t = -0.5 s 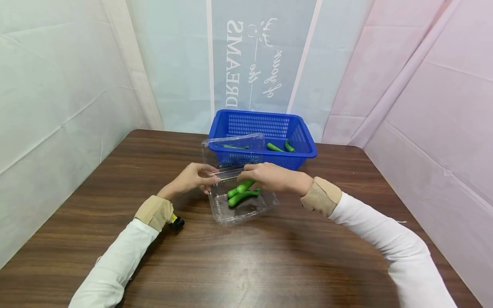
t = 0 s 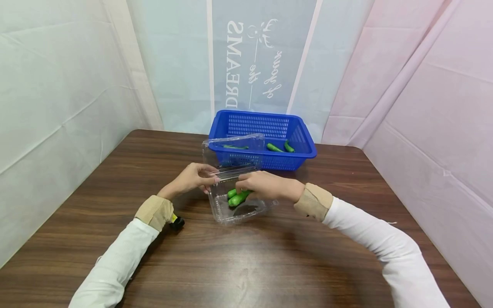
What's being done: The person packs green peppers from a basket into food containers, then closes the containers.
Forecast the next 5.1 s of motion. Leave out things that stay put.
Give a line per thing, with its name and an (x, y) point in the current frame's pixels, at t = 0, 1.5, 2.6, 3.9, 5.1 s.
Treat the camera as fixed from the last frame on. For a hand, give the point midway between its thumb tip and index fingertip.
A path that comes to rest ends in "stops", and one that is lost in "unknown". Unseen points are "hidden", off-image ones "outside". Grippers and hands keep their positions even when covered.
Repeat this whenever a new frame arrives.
right hand: (247, 200) (249, 207) (249, 202) (255, 189) (278, 148)

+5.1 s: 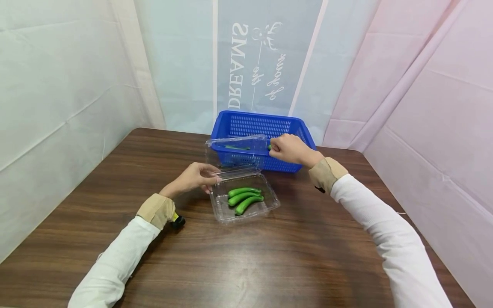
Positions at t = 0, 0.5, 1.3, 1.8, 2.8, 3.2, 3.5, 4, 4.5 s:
green pepper: hidden hidden hidden hidden hidden hidden hidden (255, 138) (268, 135)
right hand: (280, 150) (266, 145) (250, 149) (250, 150) (253, 150) (252, 151) (252, 150) (263, 141) (275, 137)

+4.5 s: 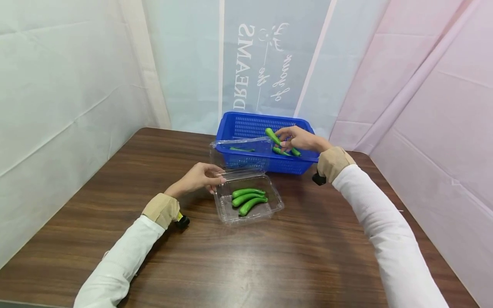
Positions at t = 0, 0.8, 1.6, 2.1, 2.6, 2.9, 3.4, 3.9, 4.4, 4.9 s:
green pepper: (274, 137) (282, 139) (285, 143) (282, 156) (267, 176) (260, 186) (256, 199) (249, 209) stops
right hand: (281, 138) (287, 142) (290, 148) (286, 161) (266, 183) (261, 195) (260, 206) (259, 210) (260, 209) (259, 205)

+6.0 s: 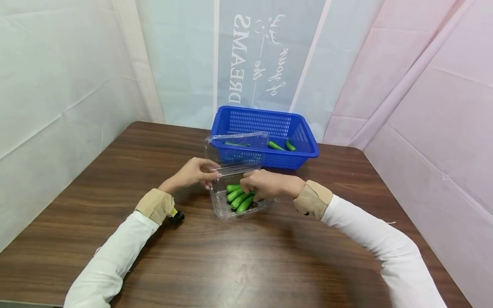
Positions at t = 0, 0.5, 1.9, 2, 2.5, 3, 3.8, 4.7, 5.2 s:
green pepper: (276, 146) (276, 146) (276, 146) (276, 146) (274, 146) (273, 148) (275, 147) (281, 139) (288, 135)
right hand: (254, 198) (265, 177) (281, 141) (282, 141) (282, 146) (283, 149) (284, 147) (282, 143) (289, 139)

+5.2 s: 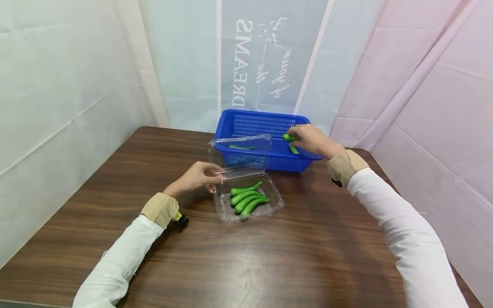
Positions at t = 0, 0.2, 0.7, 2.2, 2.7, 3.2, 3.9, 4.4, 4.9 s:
green pepper: (290, 138) (291, 140) (290, 152) (250, 203) (247, 203) (246, 203) (250, 201) stops
right hand: (292, 141) (292, 143) (290, 155) (257, 204) (254, 204) (254, 203) (258, 195) (267, 188) (280, 172)

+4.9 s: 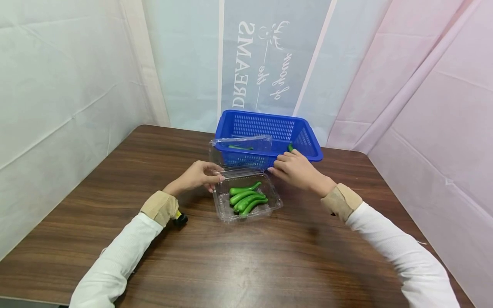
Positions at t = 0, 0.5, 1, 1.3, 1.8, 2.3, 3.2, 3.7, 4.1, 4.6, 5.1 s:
small dark green pepper: (290, 147) (290, 147) (290, 147) (290, 147) (290, 147) (291, 152) (288, 149) (287, 146) (292, 145) (297, 138) (294, 137)
right hand: (279, 173) (293, 154) (295, 143) (298, 140) (296, 147) (293, 152) (294, 152) (296, 148) (295, 145) (297, 141) (296, 138)

